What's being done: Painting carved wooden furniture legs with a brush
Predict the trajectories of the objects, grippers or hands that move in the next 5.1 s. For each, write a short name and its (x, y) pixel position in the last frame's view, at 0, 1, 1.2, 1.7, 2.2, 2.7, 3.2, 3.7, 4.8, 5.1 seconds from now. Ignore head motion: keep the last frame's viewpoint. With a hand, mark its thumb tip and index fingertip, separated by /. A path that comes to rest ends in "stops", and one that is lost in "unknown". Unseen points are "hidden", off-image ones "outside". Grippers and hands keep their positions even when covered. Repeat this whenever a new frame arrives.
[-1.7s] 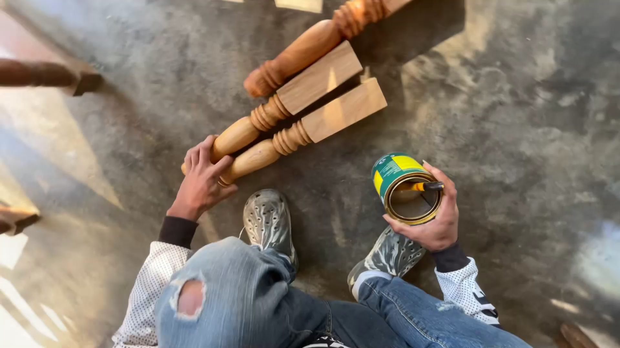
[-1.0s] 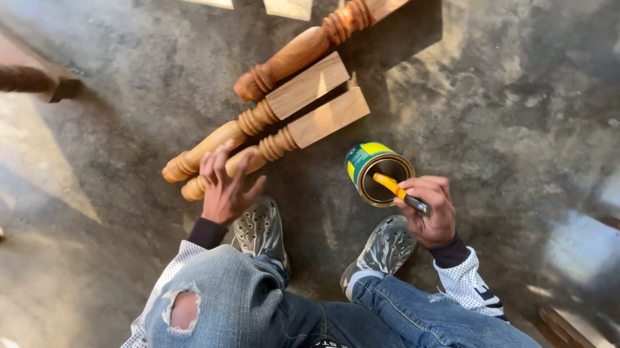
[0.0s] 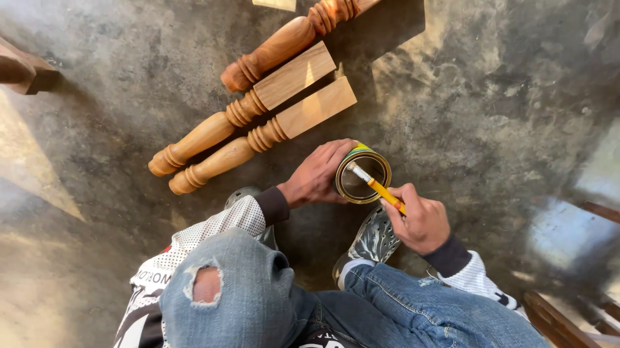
green and yellow varnish can: (362, 173) (362, 179) (360, 179) (353, 181) (353, 179) (347, 180) (342, 194) (354, 187) stops
yellow-handled paintbrush: (380, 189) (372, 196) (372, 198) (393, 204) (371, 190) (385, 205) (389, 212) (420, 135) (354, 123) (429, 89)
light carved wooden furniture leg: (266, 135) (266, 135) (266, 135) (266, 135) (266, 135) (266, 135) (266, 135) (287, 128) (299, 120) (300, 121)
left hand: (354, 206)/(356, 144) (350, 211)/(351, 149) (349, 211)/(350, 149) (348, 207)/(347, 150) (346, 208)/(343, 150) (341, 208)/(337, 151) (330, 219)/(334, 166) (281, 147)/(266, 126) (296, 148)/(272, 127) (295, 148)/(272, 128)
right hand: (387, 204)/(396, 196) (370, 208)/(381, 208) (371, 207)/(381, 207) (402, 220)/(408, 212) (384, 196)/(381, 203) (398, 219)/(399, 210) (412, 223)/(406, 209) (432, 129)/(444, 125) (348, 128)/(361, 122) (429, 85)/(447, 88)

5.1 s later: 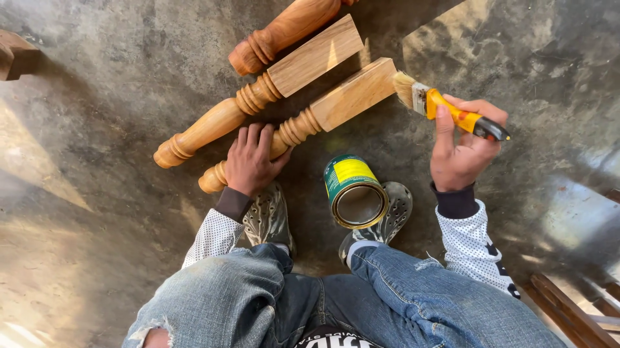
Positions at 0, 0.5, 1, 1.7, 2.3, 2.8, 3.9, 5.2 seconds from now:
yellow-handled paintbrush: (441, 105) (437, 115) (428, 111) (405, 116) (392, 118) (443, 86) (439, 72) (535, 125)
light carved wooden furniture leg: (299, 127) (299, 129) (299, 129) (294, 132) (293, 133) (295, 131) (305, 121) outside
left hand: (294, 150)/(270, 129) (293, 150)/(270, 129) (293, 150)/(268, 129) (290, 151)/(267, 131) (290, 152)/(267, 131) (284, 147)/(266, 128) (291, 137)/(273, 115) (354, 57)/(323, 4)
right hand: (441, 102)/(461, 108) (436, 111)/(458, 117) (430, 105)/(452, 108) (405, 109)/(424, 112) (386, 109)/(407, 111) (452, 79)/(476, 79) (443, 70)/(460, 58) (558, 132)/(573, 127)

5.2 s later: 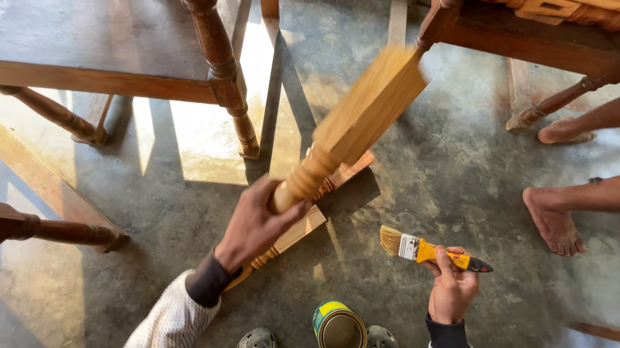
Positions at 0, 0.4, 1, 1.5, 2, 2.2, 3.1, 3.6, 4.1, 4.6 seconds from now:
yellow-handled paintbrush: (430, 252) (422, 258) (415, 262) (406, 259) (405, 264) (395, 264) (398, 262) (392, 259) (368, 259) (373, 261)
light carved wooden furniture leg: (315, 169) (293, 258) (301, 283) (295, 278) (299, 283) (300, 282) (302, 285) (299, 281) (300, 272) (298, 271)
left hand: (305, 207)/(294, 194) (289, 292)/(280, 286) (299, 313)/(286, 300) (293, 306)/(276, 291) (291, 308)/(279, 289) (292, 308)/(280, 288) (286, 301)/(279, 291) (284, 305)/(276, 286) (291, 298)/(280, 276) (286, 297)/(278, 273)
right hand: (442, 254)/(450, 250) (433, 258)/(438, 254) (426, 261)/(431, 256) (415, 252)/(424, 256) (415, 258)/(424, 261) (403, 256)/(412, 258) (405, 255)/(413, 258) (399, 253)/(409, 255) (372, 252)/(381, 254) (378, 255)/(386, 257)

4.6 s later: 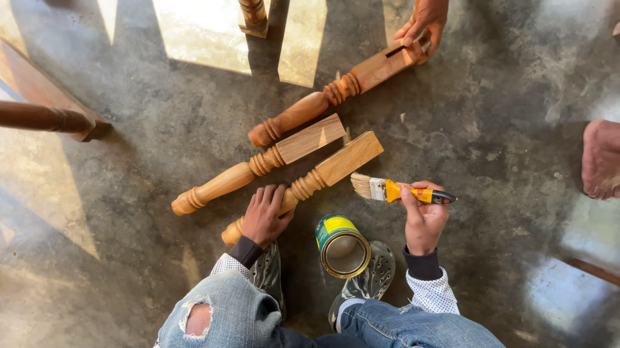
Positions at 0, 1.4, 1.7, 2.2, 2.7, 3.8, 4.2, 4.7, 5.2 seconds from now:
yellow-handled paintbrush: (397, 190) (395, 192) (394, 192) (394, 192) (396, 192) (401, 187) (399, 190) (366, 185) (361, 182)
left hand: (292, 210)/(285, 186) (293, 210)/(283, 187) (293, 210)/(283, 188) (293, 210)/(283, 188) (294, 210)/(283, 188) (294, 211)/(281, 190) (290, 218)/(280, 194) (296, 223)/(289, 204) (296, 223)/(289, 205)
right hand: (405, 185)/(414, 187) (401, 187)/(410, 188) (401, 187)/(409, 187) (400, 187)/(409, 187) (401, 187)/(409, 188) (407, 183)/(416, 185) (403, 185)/(411, 187) (367, 181)/(379, 181) (359, 179)/(369, 178)

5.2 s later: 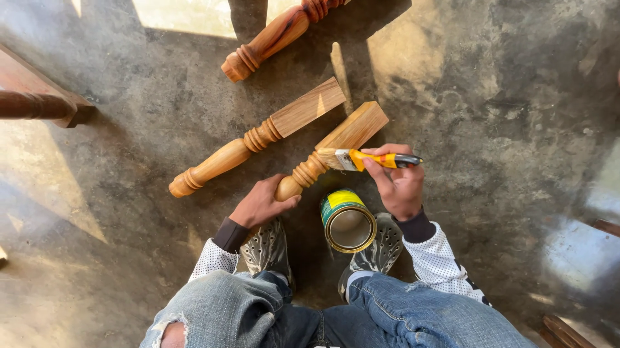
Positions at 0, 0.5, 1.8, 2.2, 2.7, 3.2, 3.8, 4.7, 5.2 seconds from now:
yellow-handled paintbrush: (364, 160) (392, 144) (358, 164) (377, 150) (433, 115) (431, 103) (419, 124) (367, 150) (362, 153)
right hand: (362, 156)/(373, 155) (393, 139)/(408, 139) (356, 160)/(368, 157) (375, 145)/(389, 143) (440, 107)/(453, 109) (438, 94)/(450, 97) (418, 118)/(433, 120) (363, 142)/(375, 140) (358, 150)/(369, 145)

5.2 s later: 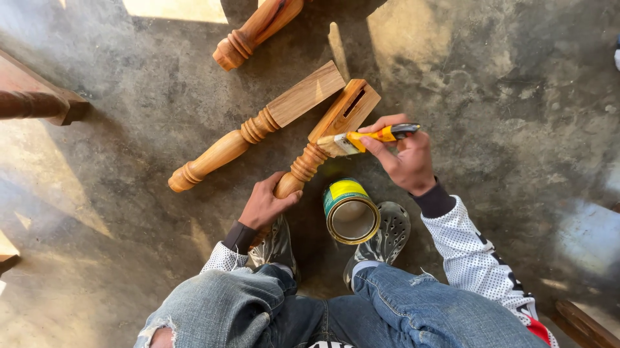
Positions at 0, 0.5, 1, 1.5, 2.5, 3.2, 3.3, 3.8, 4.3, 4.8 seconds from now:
yellow-handled paintbrush: (363, 140) (386, 127) (428, 92) (402, 114) (385, 139) (438, 87) (420, 107) (366, 156) (375, 160) (374, 158)
light carved wooden furniture leg: (309, 161) (308, 162) (307, 162) (307, 162) (307, 162) (304, 162) (305, 162) (316, 153) (322, 152) (321, 150)
right hand: (359, 137)/(370, 131) (382, 119)/(398, 117) (427, 86)/(442, 86) (405, 108)/(419, 107) (384, 135)/(395, 133) (441, 84)/(458, 81) (418, 100)/(436, 102) (363, 156)/(378, 156) (372, 162)/(387, 164) (371, 161)/(388, 163)

